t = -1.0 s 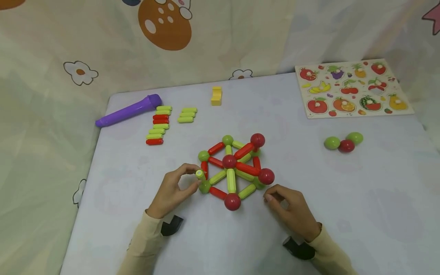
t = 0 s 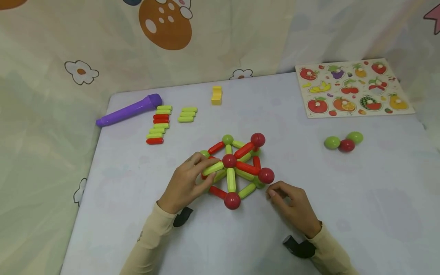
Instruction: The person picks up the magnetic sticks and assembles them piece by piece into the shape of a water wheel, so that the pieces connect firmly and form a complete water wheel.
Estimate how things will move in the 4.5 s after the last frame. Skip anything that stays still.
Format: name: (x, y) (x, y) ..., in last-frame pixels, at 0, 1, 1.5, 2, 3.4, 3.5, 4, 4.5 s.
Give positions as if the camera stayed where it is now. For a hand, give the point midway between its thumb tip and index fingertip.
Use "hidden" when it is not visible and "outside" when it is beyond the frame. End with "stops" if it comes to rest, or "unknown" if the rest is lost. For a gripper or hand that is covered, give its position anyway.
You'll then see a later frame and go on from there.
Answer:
magnetic stick-and-ball wheel structure: (232, 170) (232, 170) (232, 170) (232, 170) (258, 173) stops
green magnetic stick: (213, 168) (213, 168) (213, 168) (213, 168) (258, 188) (260, 188) (261, 188) (254, 181)
red magnetic stick: (155, 141) (160, 146) (202, 182) (202, 180) hidden hidden hidden hidden
red magnetic ball: (346, 145) (346, 145) (346, 145) hidden (265, 213) (265, 212) (265, 211) (266, 198)
left hand: (218, 170) (164, 149) (203, 185) (203, 186) (258, 194) (261, 194) (260, 191) (233, 191)
right hand: (270, 195) (271, 195) (272, 194) (330, 154) (276, 217) (272, 217) (267, 212) (325, 173)

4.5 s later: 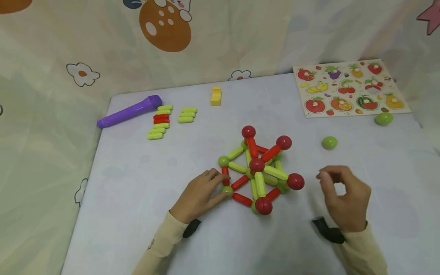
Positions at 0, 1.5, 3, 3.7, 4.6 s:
magnetic stick-and-ball wheel structure: (257, 170) (238, 171) stops
green magnetic ball: (329, 143) (338, 140) stops
green magnetic stick: (155, 136) (155, 136) (216, 185) (234, 184) (234, 184)
left hand: (232, 190) (223, 198) (217, 180) (236, 185) (159, 134)
right hand: (322, 171) (344, 138) stops

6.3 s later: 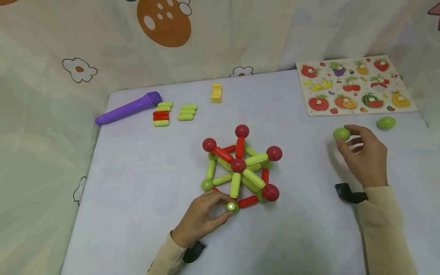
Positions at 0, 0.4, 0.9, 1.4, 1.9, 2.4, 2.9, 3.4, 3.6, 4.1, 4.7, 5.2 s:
green magnetic ball: (342, 134) (248, 223) (232, 206) (280, 189) stops
green magnetic stick: (161, 123) (161, 123) (161, 123) (161, 123) (161, 123) (161, 123) (161, 123) (161, 123) (163, 124) (169, 140) (247, 199) (247, 192)
left hand: (235, 211) (235, 211) (234, 210) (225, 203) (220, 192) (224, 199) (248, 226) (163, 136) (163, 127) (171, 139) (247, 203) (246, 194)
right hand: (343, 135) (255, 224) (234, 212) (263, 212) (290, 177) (273, 188) (282, 185) stops

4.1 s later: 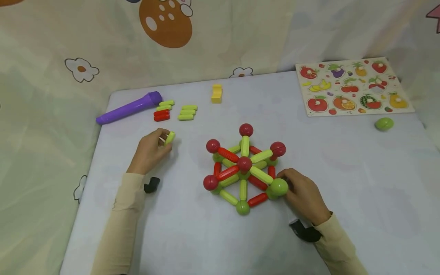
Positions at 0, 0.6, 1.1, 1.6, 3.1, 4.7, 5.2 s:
green magnetic stick: (169, 139) (246, 197) (247, 190) (245, 186) stops
green magnetic stick: (186, 117) (186, 117) (186, 117) (186, 117) (186, 117) hidden (242, 207)
left hand: (171, 139) (246, 201) (245, 192) (243, 190) (180, 129) unknown

